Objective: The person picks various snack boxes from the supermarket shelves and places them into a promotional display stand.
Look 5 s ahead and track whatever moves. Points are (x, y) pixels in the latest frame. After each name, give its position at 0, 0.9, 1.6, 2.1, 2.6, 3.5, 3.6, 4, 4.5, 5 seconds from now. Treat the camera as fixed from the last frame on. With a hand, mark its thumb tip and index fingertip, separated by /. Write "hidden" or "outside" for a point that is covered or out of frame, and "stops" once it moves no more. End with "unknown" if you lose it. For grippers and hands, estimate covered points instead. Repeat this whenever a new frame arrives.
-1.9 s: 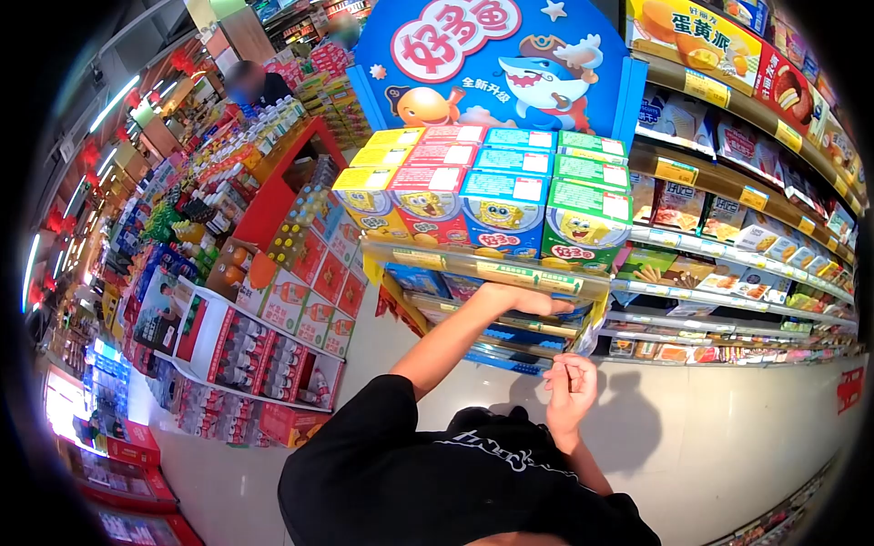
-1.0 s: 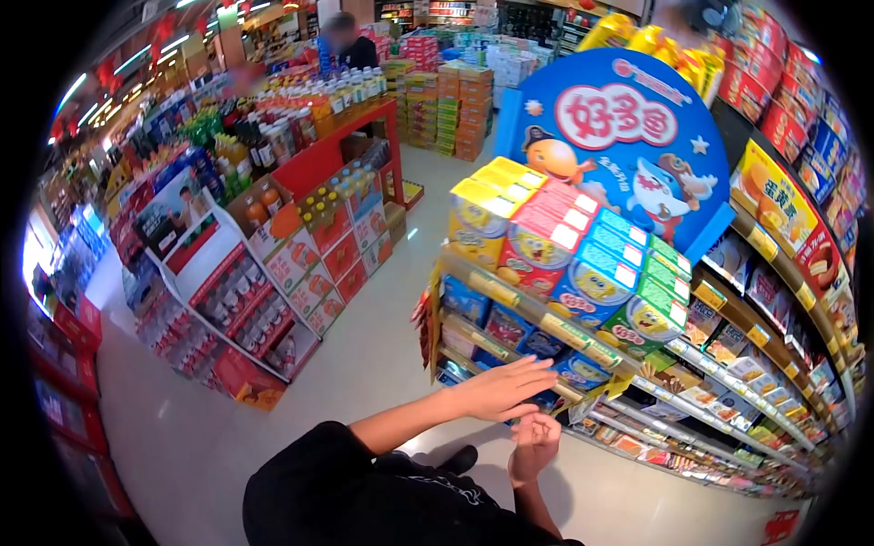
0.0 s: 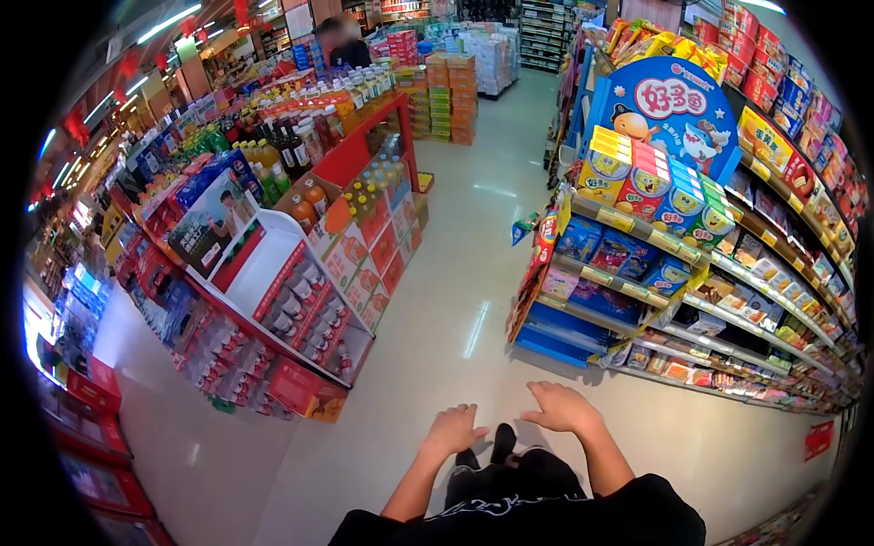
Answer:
white chocolate chip cookie box: (748, 258) (748, 258) (748, 258) (748, 258) (748, 258) (752, 322) (742, 345) (662, 427) (554, 466) (473, 424)
left hand: (486, 430)/(471, 410) (629, 461)/(626, 438) (839, 363)/(842, 351) (787, 341)/(794, 326) (769, 277)/(771, 257) (767, 343)/(775, 328) (762, 363)/(771, 350) (684, 449)/(659, 455) (566, 485)/(538, 500) (474, 439)/(450, 450)
right hand: (523, 417)/(531, 385) (663, 435)/(669, 415) (709, 416)/(712, 402) (740, 379)/(742, 370) (778, 300)/(784, 289) (774, 325)/(777, 307) (768, 340)/(767, 320) (705, 415)/(700, 399) (598, 465)/(569, 446) (508, 425)/(482, 390)

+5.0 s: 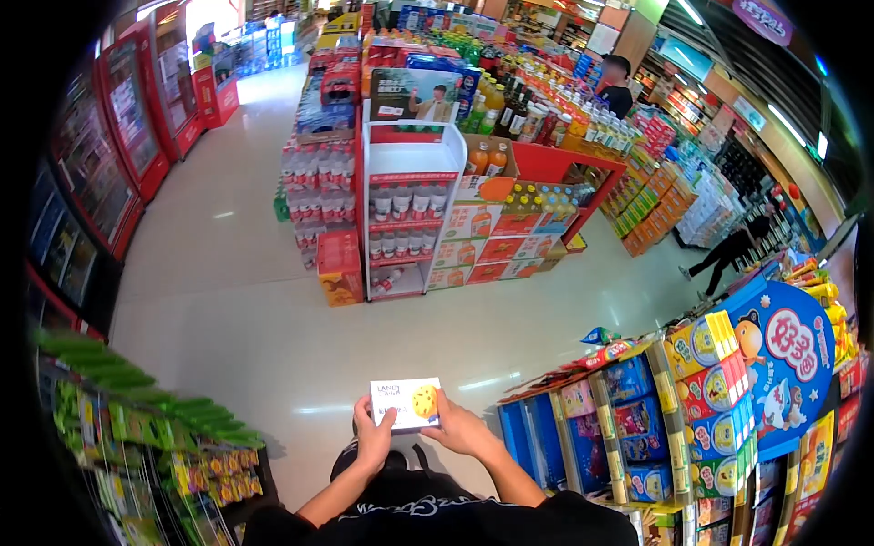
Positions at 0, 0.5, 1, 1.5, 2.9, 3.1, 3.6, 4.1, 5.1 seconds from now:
white chocolate chip cookie box: (406, 404) (423, 276) (417, 177) (395, 155) (388, 150) stops
left hand: (391, 410)/(369, 397) (407, 281)/(400, 262) (408, 184)/(392, 171) (399, 162)/(376, 158) (388, 240)/(410, 227) (386, 310)/(421, 295) (372, 444)/(421, 451) outside outside
right hand: (423, 430)/(441, 388) (429, 290)/(452, 263) (424, 185)/(441, 163) (407, 155)/(415, 140) (402, 219)/(414, 216) (406, 292)/(423, 290) (405, 445)/(422, 450) outside outside

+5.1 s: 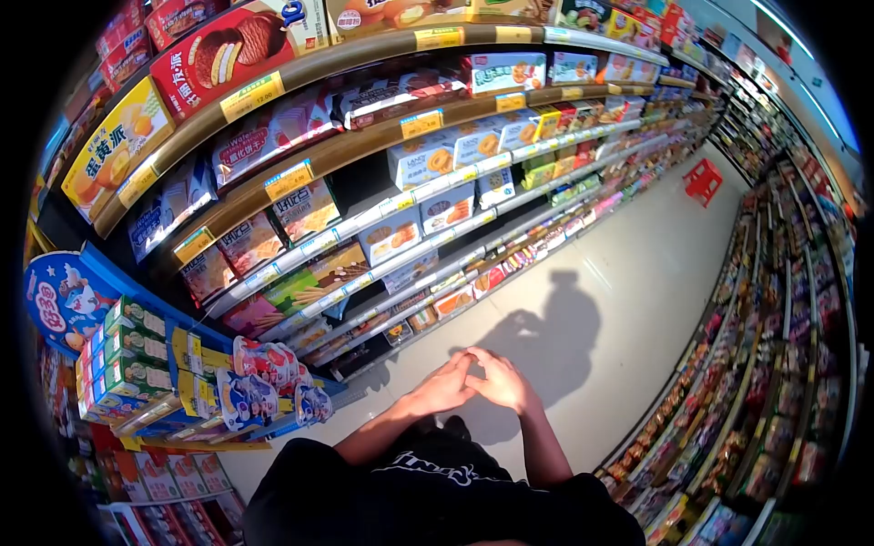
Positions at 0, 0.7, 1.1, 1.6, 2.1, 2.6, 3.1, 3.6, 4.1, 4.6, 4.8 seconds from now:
pale blue butter cookie box: (423, 161) (423, 161) (418, 168) (416, 205) (376, 453) (329, 541) outside (185, 544) outside (129, 534) (127, 528)
left hand: (474, 387)/(476, 358) (412, 166)/(400, 149) (411, 172)/(396, 162) (428, 221)/(409, 215) (431, 464)/(406, 497) outside outside outside outside unknown
right hand: (467, 378)/(471, 349) (453, 158)/(460, 135) (444, 157)/(443, 136) (457, 199)/(453, 180) (365, 414)/(343, 404) (312, 531)/(296, 523) (219, 545)/(201, 526) (177, 541)/(165, 524) outside/(142, 535) unknown

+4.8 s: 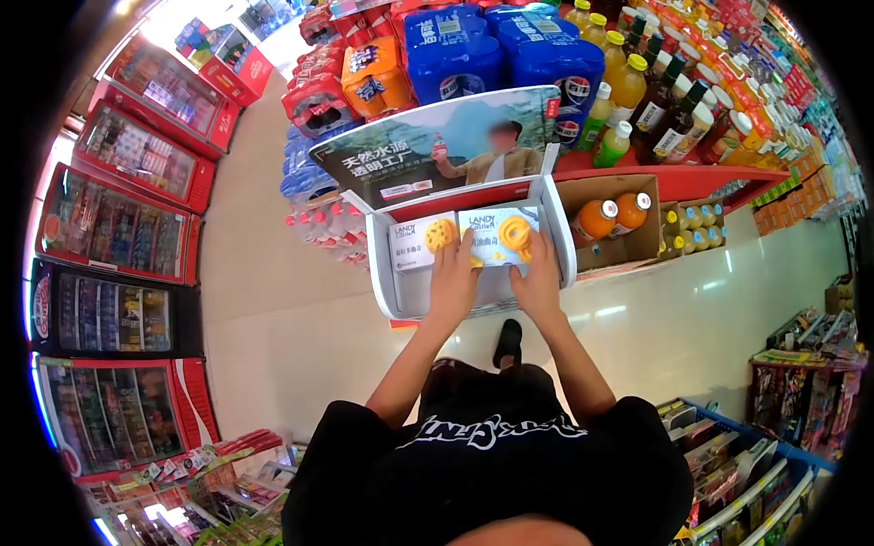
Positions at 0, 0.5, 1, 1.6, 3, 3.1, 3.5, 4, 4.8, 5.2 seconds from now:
left hand: (477, 271)/(469, 231) (469, 262)/(467, 232) (470, 266)/(465, 234) (493, 523)/(497, 525) outside outside outside outside unknown
right hand: (513, 269)/(531, 230) (505, 252)/(518, 216) (485, 323)/(519, 299) (469, 525)/(498, 527) outside outside outside outside unknown

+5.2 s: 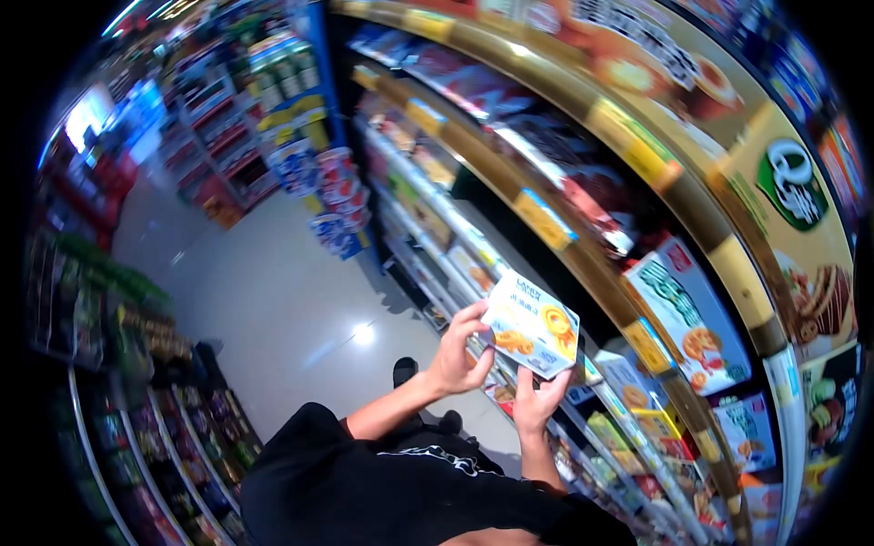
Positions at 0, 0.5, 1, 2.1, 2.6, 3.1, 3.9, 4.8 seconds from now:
pale blue butter cookie box: (531, 324) (285, 311) (181, 292) (182, 173) (181, 126) (196, 107) (196, 103) (195, 99)
left hand: (488, 347)/(485, 325) (265, 338)/(243, 316) (178, 316)/(163, 307) (177, 180)/(172, 182) (176, 133)/(174, 135) (190, 115)/(187, 114) stops
right hand: (522, 364)/(554, 346) (303, 331)/(308, 303) (190, 298)/(190, 276) (187, 160)/(198, 161) (183, 123)/(191, 121) (199, 106)/(203, 107) (203, 102)/(206, 102) (202, 103)/(207, 96)

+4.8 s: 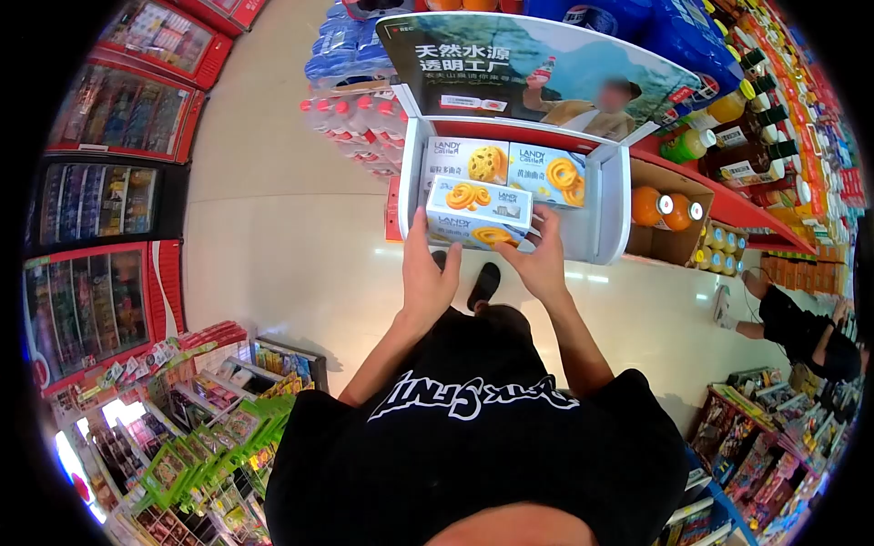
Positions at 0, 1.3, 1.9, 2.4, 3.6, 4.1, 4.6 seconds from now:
pale blue butter cookie box: (479, 213) (449, 164) (444, 147) (456, 170) hidden hidden hidden
left hand: (454, 246)/(418, 209) (460, 237)/(444, 189) (472, 243)/(458, 185) (478, 389)/(511, 358) outside outside outside
right hand: (498, 242)/(528, 204) (501, 172)/(514, 169) (492, 163)/(513, 163) (510, 339)/(519, 321) outside outside outside

